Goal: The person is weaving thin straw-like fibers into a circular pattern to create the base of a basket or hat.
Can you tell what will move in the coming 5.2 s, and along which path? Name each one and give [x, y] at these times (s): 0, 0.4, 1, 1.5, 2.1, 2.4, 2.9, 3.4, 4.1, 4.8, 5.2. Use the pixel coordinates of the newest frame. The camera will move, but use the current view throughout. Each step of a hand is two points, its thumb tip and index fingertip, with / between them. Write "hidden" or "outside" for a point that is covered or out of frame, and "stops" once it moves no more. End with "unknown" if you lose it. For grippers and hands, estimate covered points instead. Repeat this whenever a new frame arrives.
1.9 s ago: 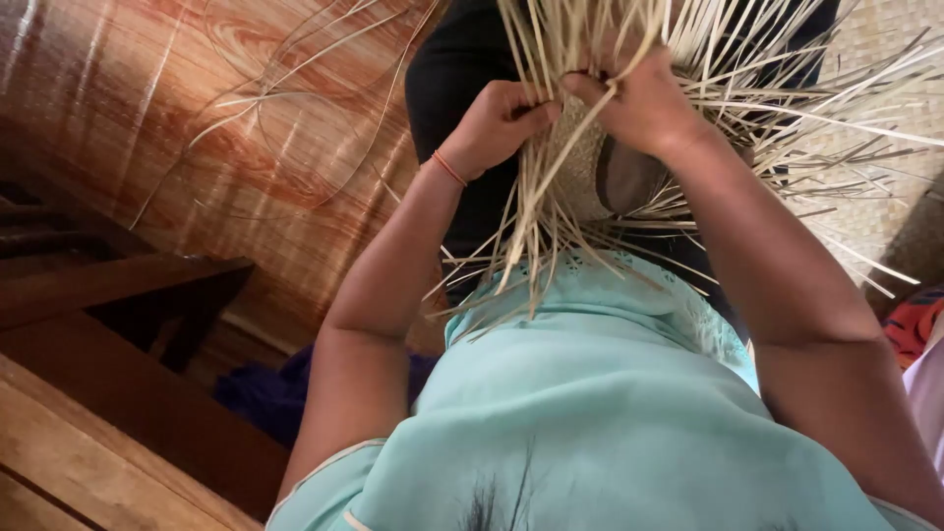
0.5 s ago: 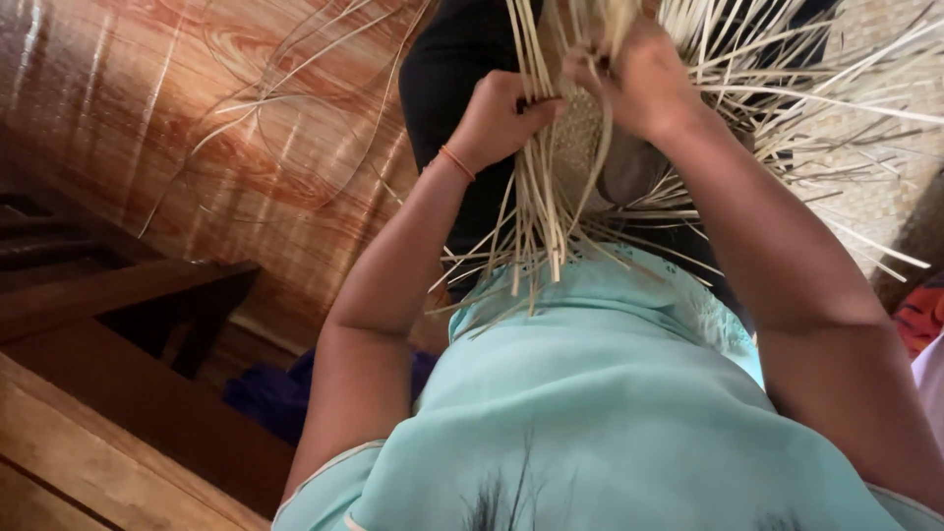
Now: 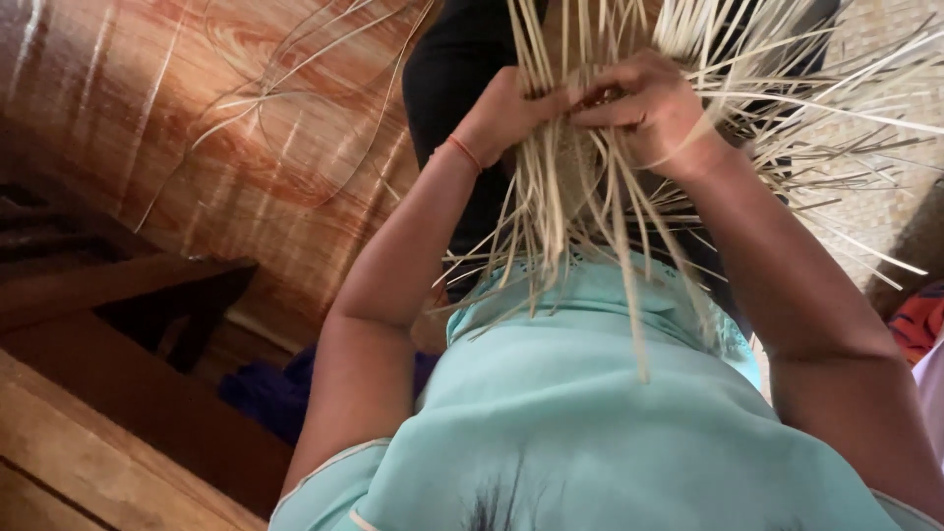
left hand: [568, 94]/[571, 98] [565, 116]/[565, 94] [570, 101]/[574, 91] [574, 101]/[557, 72] [578, 110]/[553, 93] [573, 98]/[583, 80] [582, 111]/[578, 82] [592, 105]/[585, 99] [602, 102]/[592, 97] [604, 100]/[602, 73] [598, 102]/[590, 92]
right hand: [586, 111]/[575, 123] [583, 41]/[600, 44] [603, 111]/[579, 115] [592, 97]/[594, 78] [597, 44]/[618, 51] [599, 92]/[607, 65] [604, 49]/[615, 49] [617, 96]/[615, 101] [623, 103]/[622, 111] [631, 76]/[630, 66] [629, 66]/[633, 60]

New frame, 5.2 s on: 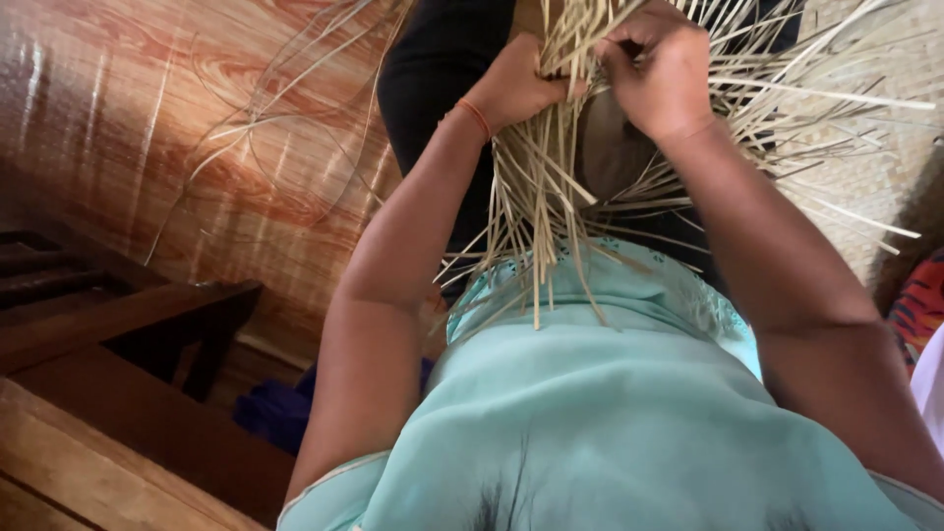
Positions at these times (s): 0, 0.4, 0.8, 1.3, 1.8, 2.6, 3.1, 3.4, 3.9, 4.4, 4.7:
single thin straw strip: [378, 202] [378, 202] [378, 202] [378, 202] [378, 202] [378, 202] [378, 202] [378, 202] [378, 202] [350, 175] [419, 150]
left hand: [578, 89]/[570, 79] [591, 66]/[556, 35] [571, 61]/outside [539, 32]/[534, 11] [506, 63]/[464, 121] [552, 104]/[580, 75] [576, 206]/[585, 170] [491, 241]/[503, 230] [342, 155]/[338, 149] [347, 148]/[345, 152] [352, 94]/[352, 72]
right hand: [606, 49]/[609, 44] [627, 39]/[586, 53] [516, 135]/[559, 94] [492, 225]/[468, 192] [523, 265]/[516, 247] [577, 331]/[583, 325] [568, 209]/[502, 159] [503, 213]/[464, 177] [507, 203]/[483, 172] [504, 201]/[488, 177] [511, 158]/[501, 119]

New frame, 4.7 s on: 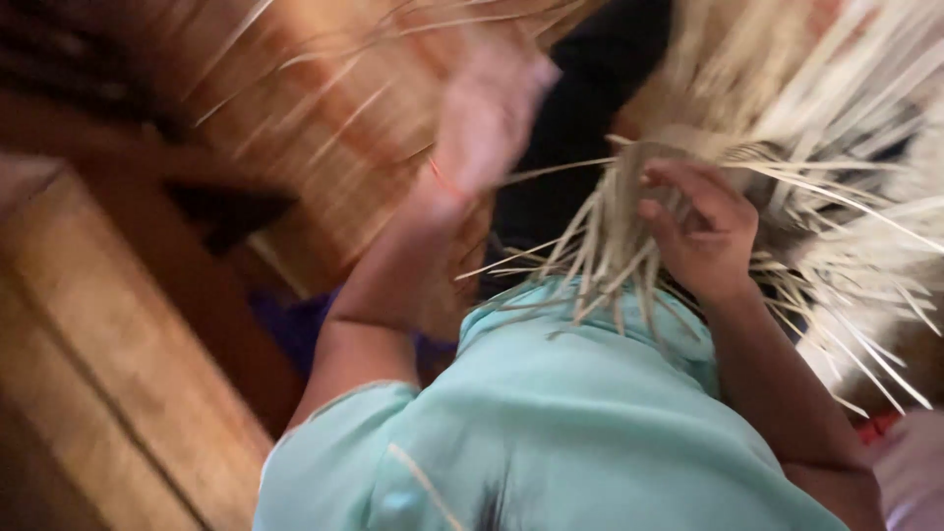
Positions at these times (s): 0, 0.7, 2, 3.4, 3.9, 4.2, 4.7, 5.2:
single thin straw strip: [582, 160] outside [746, 177] [780, 173] [784, 161] [779, 176] hidden hidden
left hand: [537, 78]/[548, 59] [695, 220]/[681, 248] [620, 127]/[595, 127] [638, 153]/[638, 136] [635, 145]/[632, 152] [625, 142]/[624, 150] stops
right hand: [643, 205]/[655, 168] [818, 193]/[816, 195] [671, 167]/[664, 177] [649, 152]/[654, 152] [794, 160]/[796, 141] [883, 192]/[882, 194] [692, 210]/[745, 140] [714, 203]/[748, 160]

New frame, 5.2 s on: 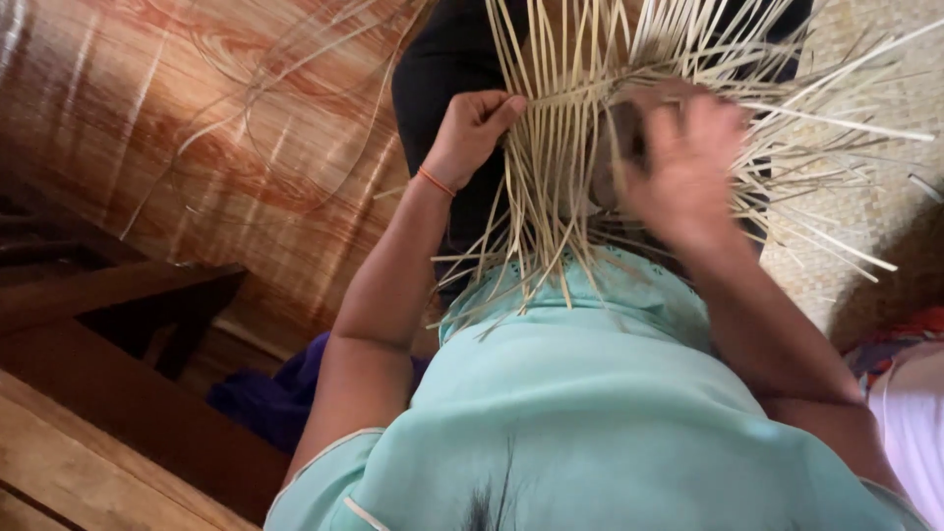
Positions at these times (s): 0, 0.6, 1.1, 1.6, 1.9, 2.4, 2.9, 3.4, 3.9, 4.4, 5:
left hand: [519, 104]/[523, 125] [517, 149]/[517, 153] [518, 145]/[516, 154] [519, 140]/[524, 145] [518, 136]/[523, 139] [524, 132]/[526, 133] [523, 135]/[527, 132] [521, 146]/[529, 134] [527, 150]/[535, 148] [526, 142]/[535, 140] [522, 135]/[532, 147]
right hand: [624, 138]/[633, 86] [668, 149]/[685, 130] [661, 160]/[686, 141] [641, 157]/[661, 95] [600, 158]/[636, 69] [560, 145]/[613, 71] [546, 152]/[525, 137] [547, 151]/[534, 135] [535, 140]/[532, 118] [554, 154]/[535, 146] [554, 155]/[537, 152]

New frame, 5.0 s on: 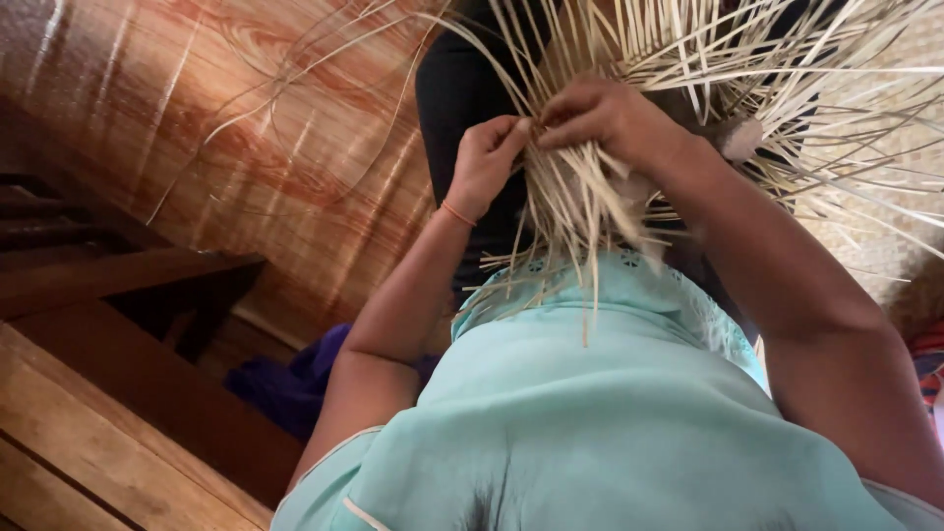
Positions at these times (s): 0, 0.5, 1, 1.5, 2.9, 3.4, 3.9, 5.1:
left hand: [525, 127]/[535, 140] [537, 132]/[539, 117] [541, 136]/[545, 121] [541, 128]/[536, 113] [537, 119]/[540, 110] [547, 126]/[548, 104] [556, 113]/[549, 114] [561, 101]/[566, 97]
right hand: [557, 147]/[539, 144] [553, 122]/[549, 105] [549, 103]/[544, 101] [552, 124]/[547, 110] [584, 125]/[547, 114] [550, 86]/[562, 74] [589, 116]/[567, 96] [593, 117]/[577, 120]

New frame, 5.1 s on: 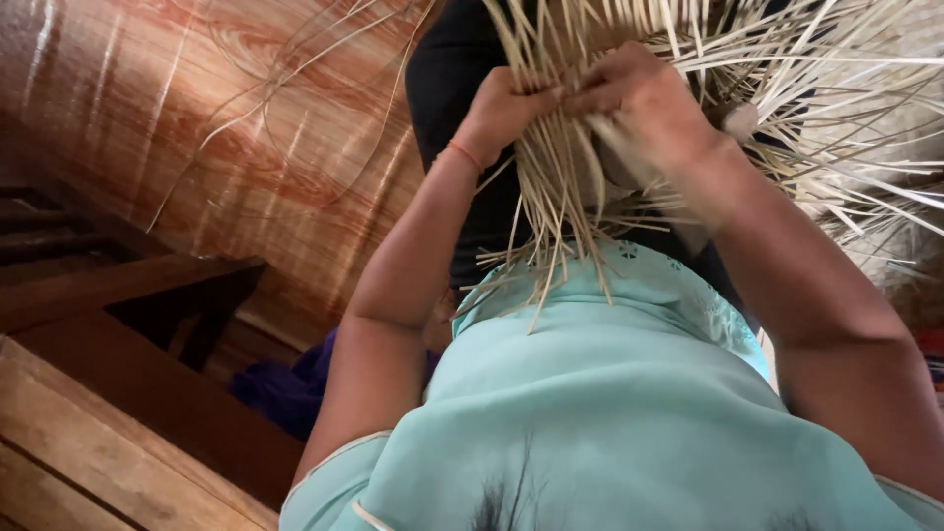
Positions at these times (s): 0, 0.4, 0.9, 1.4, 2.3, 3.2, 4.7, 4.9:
left hand: [555, 97]/[561, 92] [561, 105]/[538, 109] [564, 104]/[567, 91] [573, 104]/[567, 87] [576, 97]/[577, 87] [583, 87]/[574, 88] [553, 54]/[552, 52] [477, 13]/[496, 6]
right hand: [588, 112]/[572, 115] [585, 65]/[571, 68] [597, 104]/[601, 106] [599, 78]/[598, 76] [594, 91]/[600, 80] [639, 78]/[645, 61] [517, 241]/[494, 213] [553, 245]/[528, 225]

